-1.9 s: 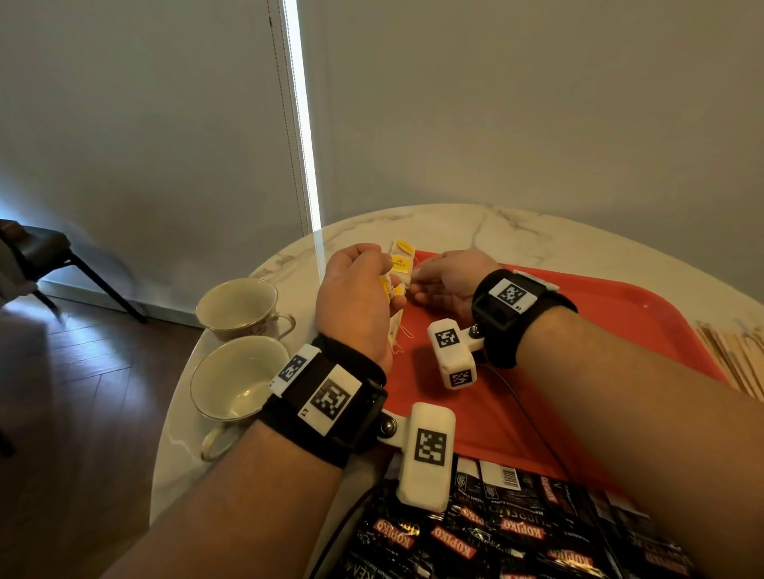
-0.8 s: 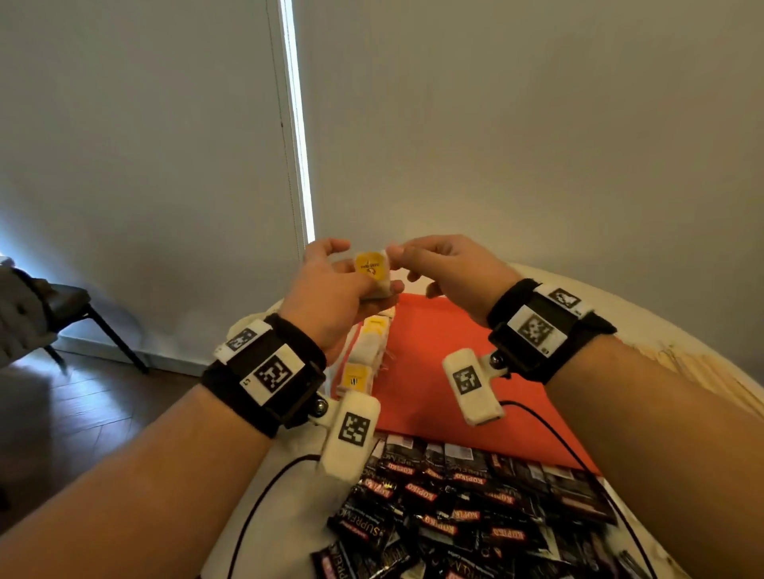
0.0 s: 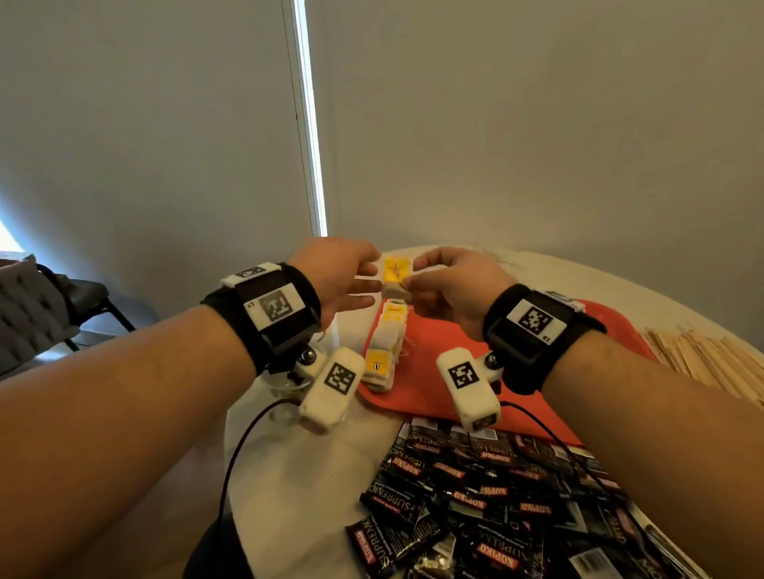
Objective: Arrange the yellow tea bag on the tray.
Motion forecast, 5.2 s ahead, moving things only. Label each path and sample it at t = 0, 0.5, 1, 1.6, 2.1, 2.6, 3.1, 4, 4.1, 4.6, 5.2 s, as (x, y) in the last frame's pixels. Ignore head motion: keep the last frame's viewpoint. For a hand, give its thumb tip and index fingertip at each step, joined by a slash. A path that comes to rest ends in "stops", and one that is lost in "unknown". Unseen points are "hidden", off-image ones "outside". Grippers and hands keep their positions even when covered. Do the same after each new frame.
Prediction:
yellow-tagged tea bag: (396, 271) (388, 326) stops
left hand: (377, 255)/(376, 257) (393, 252)/(374, 272) (405, 264)/(377, 283) (409, 267)/(378, 283) (410, 269)/(378, 283) (410, 265)/(379, 276) (410, 252)/(379, 267) (411, 234)/(381, 257) (411, 237)/(381, 258) (412, 231)/(385, 261) (415, 233)/(389, 258)
right hand: (406, 288)/(413, 272) (395, 335)/(404, 327) (397, 337)/(401, 338) (393, 343)/(395, 340) (401, 342)/(400, 342) (415, 330)/(411, 335) (415, 301)/(408, 315) (421, 269)/(416, 286) (419, 268)/(413, 286) (422, 254)/(417, 272) (424, 262)/(412, 281)

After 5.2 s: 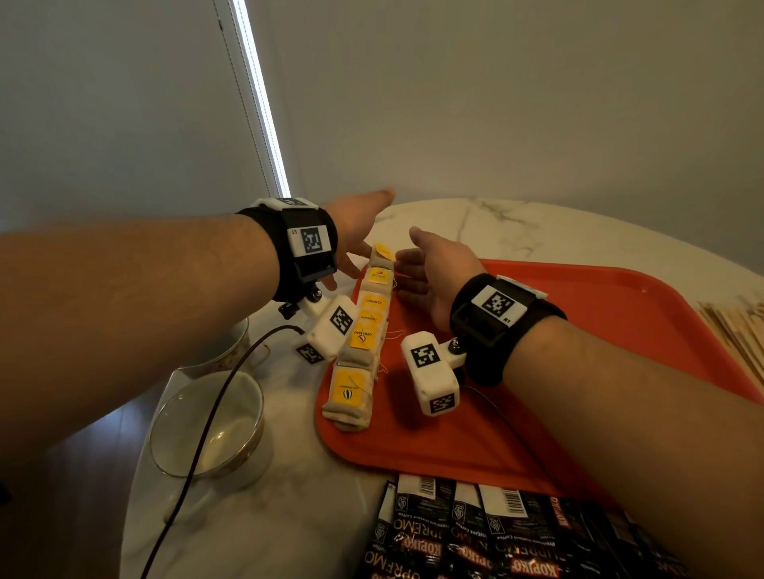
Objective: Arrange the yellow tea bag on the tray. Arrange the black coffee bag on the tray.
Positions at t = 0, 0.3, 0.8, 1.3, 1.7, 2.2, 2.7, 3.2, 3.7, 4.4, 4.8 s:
bunch of black coffee sachets: hidden hidden hidden hidden hidden outside (385, 576) (370, 541) (364, 574) (398, 505) (458, 431)
left hand: (394, 191)/(363, 226) (389, 194)/(368, 241) (394, 201)/(372, 247) (379, 208)/(373, 223) outside/(407, 547) outside/(370, 515) (365, 544)/(367, 514) (352, 491)/(362, 496) (343, 519)/(392, 496) (384, 529)/(384, 435) (454, 439)/(435, 371)
right hand: (409, 231)/(394, 257) (412, 234)/(396, 260) (406, 240)/(394, 263) (414, 279)/(415, 299) (452, 448)/(464, 410) outside/(407, 556) outside/(366, 522) outside/(371, 509) outside (435, 499)/(447, 376) (498, 403)/(471, 366)

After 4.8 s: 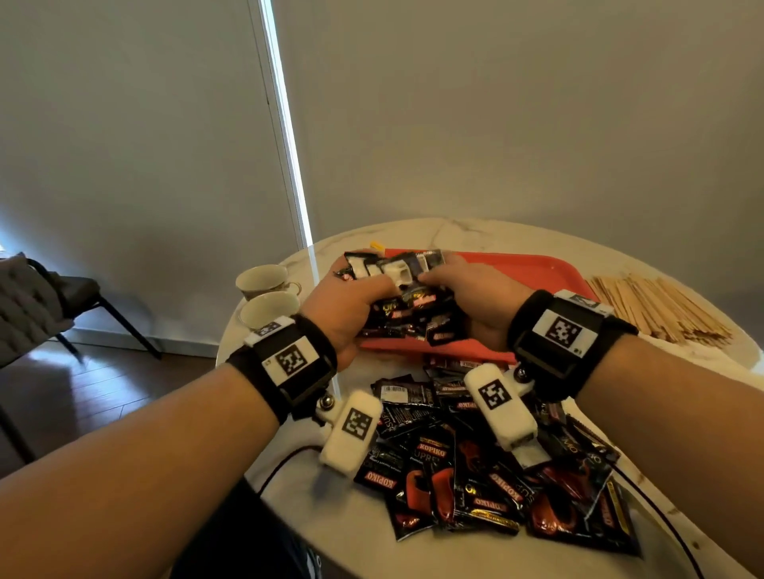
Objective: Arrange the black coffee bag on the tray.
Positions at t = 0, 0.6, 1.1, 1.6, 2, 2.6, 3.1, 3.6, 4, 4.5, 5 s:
bunch of black coffee sachets: (403, 296) (433, 260) (433, 248) (416, 256) (412, 253) (412, 253) (413, 251) (398, 244) (391, 245) (392, 238) (399, 241)
black Kopiko coffee sachet: hidden hidden hidden hidden hidden hidden hidden (422, 229) (427, 213) (426, 233) (440, 233)
left hand: (399, 292)/(392, 267) (444, 221)/(443, 235) (397, 206)/(441, 222) (418, 248)/(437, 237) (413, 242)/(433, 228) (426, 240)/(436, 226) (425, 230)/(436, 231) (414, 239)/(419, 233) (404, 225)/(408, 230) (419, 251)/(419, 225) (423, 253)/(421, 230)
right hand: (421, 277)/(412, 268) (437, 236)/(425, 239) (437, 237)/(430, 204) (414, 236)/(411, 196) (413, 307)/(390, 215) (407, 298)/(382, 214) (401, 293)/(390, 218) (416, 226)/(420, 208) (429, 216)/(431, 206) (421, 230)/(427, 197) (444, 208)/(450, 214)

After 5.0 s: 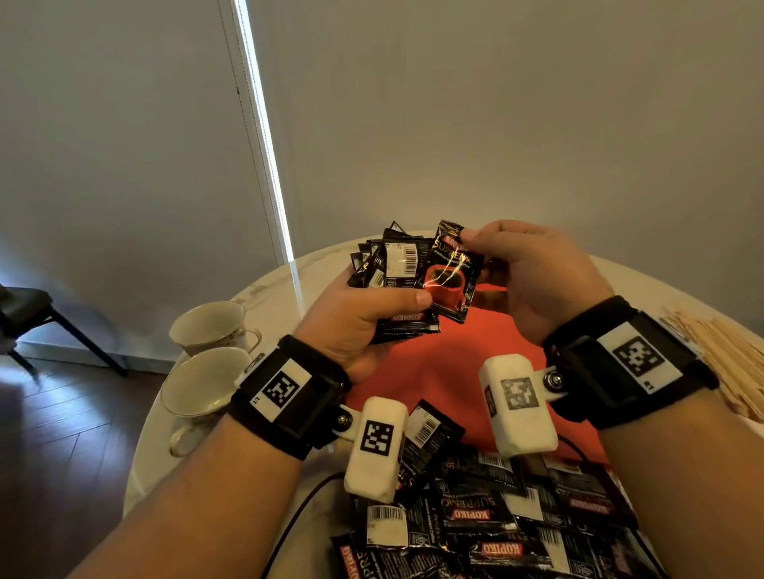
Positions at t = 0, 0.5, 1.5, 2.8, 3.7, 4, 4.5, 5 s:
bunch of black coffee sachets: (394, 281) (382, 276) (328, 265) (347, 273) (342, 271) (345, 267) (335, 268) (323, 268)
black Kopiko coffee sachet: (451, 271) (434, 255) (385, 270) (373, 259) stops
black Kopiko coffee sachet: hidden hidden (332, 246) (371, 259) (385, 252) (394, 249) (378, 246) (399, 281)
left hand: (429, 302)/(423, 263) (415, 291)/(413, 259) (356, 262)/(333, 253) (372, 244)/(363, 252) (382, 282)/(372, 267) (386, 280)/(375, 265) (373, 260)/(352, 255) (357, 251)/(341, 257)
right hand: (457, 236)/(466, 246) (442, 247)/(434, 256) (404, 289)/(407, 289) (380, 257)/(387, 256) (390, 276)/(373, 227) (392, 235)/(393, 242) (397, 257)/(395, 245) (420, 292)/(418, 290)

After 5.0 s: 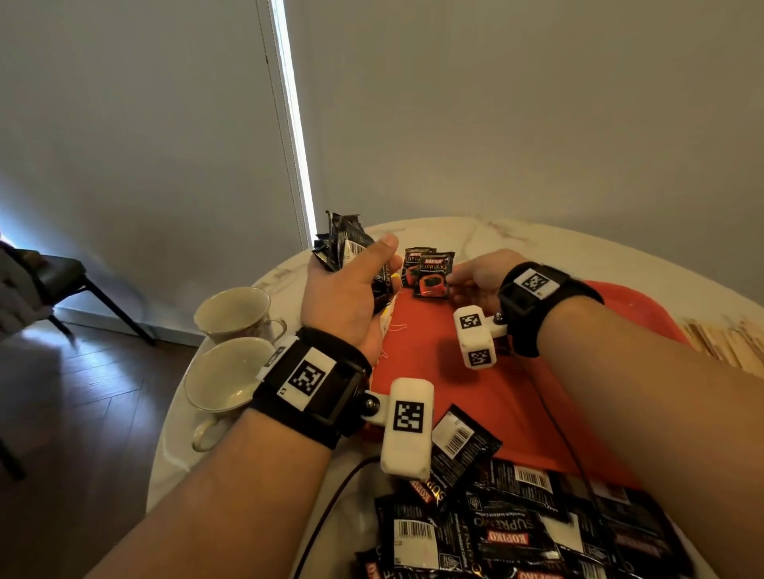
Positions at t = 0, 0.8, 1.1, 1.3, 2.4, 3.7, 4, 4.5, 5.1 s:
bunch of black coffee sachets: (353, 258) (357, 261) (366, 266) (374, 271) (370, 269) (376, 260) (363, 257) (354, 258) (357, 255)
black Kopiko coffee sachet: (433, 275) (414, 274) stops
black Kopiko coffee sachet: hidden hidden hidden (396, 279) (433, 250) (437, 261) (421, 250) (439, 277) (417, 285)
black Kopiko coffee sachet: hidden hidden hidden hidden hidden (384, 250) (366, 245) (355, 241) (362, 238)
left hand: (391, 241)/(372, 246) (396, 249)/(373, 252) (399, 252)/(383, 254) (401, 254)/(390, 256) (389, 239)/(389, 249) (415, 285)/(400, 252) (408, 268)/(387, 248) (382, 244)/(376, 245) (385, 242)/(376, 245)
right hand: (451, 285)/(450, 282) (434, 281)/(438, 283) (438, 263)/(441, 274) (431, 250)/(435, 258) (446, 256)/(458, 240) (462, 230)/(457, 224) (433, 242)/(433, 243) (452, 290)/(453, 287) (430, 290)/(438, 292)

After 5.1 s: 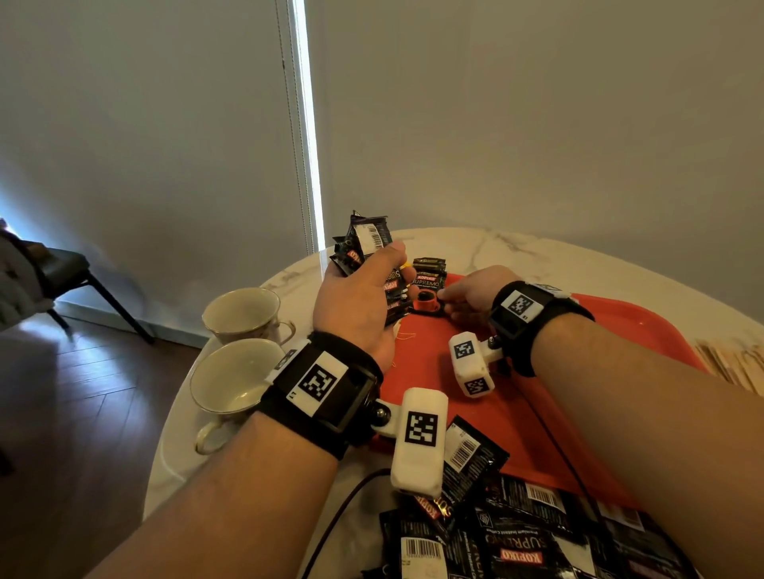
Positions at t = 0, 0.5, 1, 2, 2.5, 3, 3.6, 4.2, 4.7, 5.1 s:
bunch of black coffee sachets: (370, 260) (394, 275) (395, 271) (387, 265) (387, 264) (367, 264) (368, 262) (386, 275) (400, 274) (385, 271)
black Kopiko coffee sachet: (376, 244) (410, 282) (432, 269) (452, 271) (451, 266) (456, 276) (425, 304) (437, 311) stops
black Kopiko coffee sachet: hidden hidden hidden (394, 249) (392, 249) (369, 243) (371, 242) (397, 269) (427, 262) (452, 259)
left hand: (400, 249)/(389, 251) (405, 256)/(412, 263) (418, 233)/(415, 247) (425, 266)/(406, 252) (422, 272)/(407, 253) (394, 246)/(383, 252) (396, 248)/(384, 250) (395, 258)/(396, 260) (419, 237)/(410, 248) (404, 274)/(396, 259)
right hand: (439, 300)/(447, 302) (448, 260)/(456, 266) (411, 291)/(444, 284) (460, 245)/(463, 250) (471, 223)/(461, 236) (466, 288)/(464, 286) (439, 307)/(445, 309) (450, 275)/(454, 280) (420, 250)/(434, 257) (443, 268)/(434, 255)

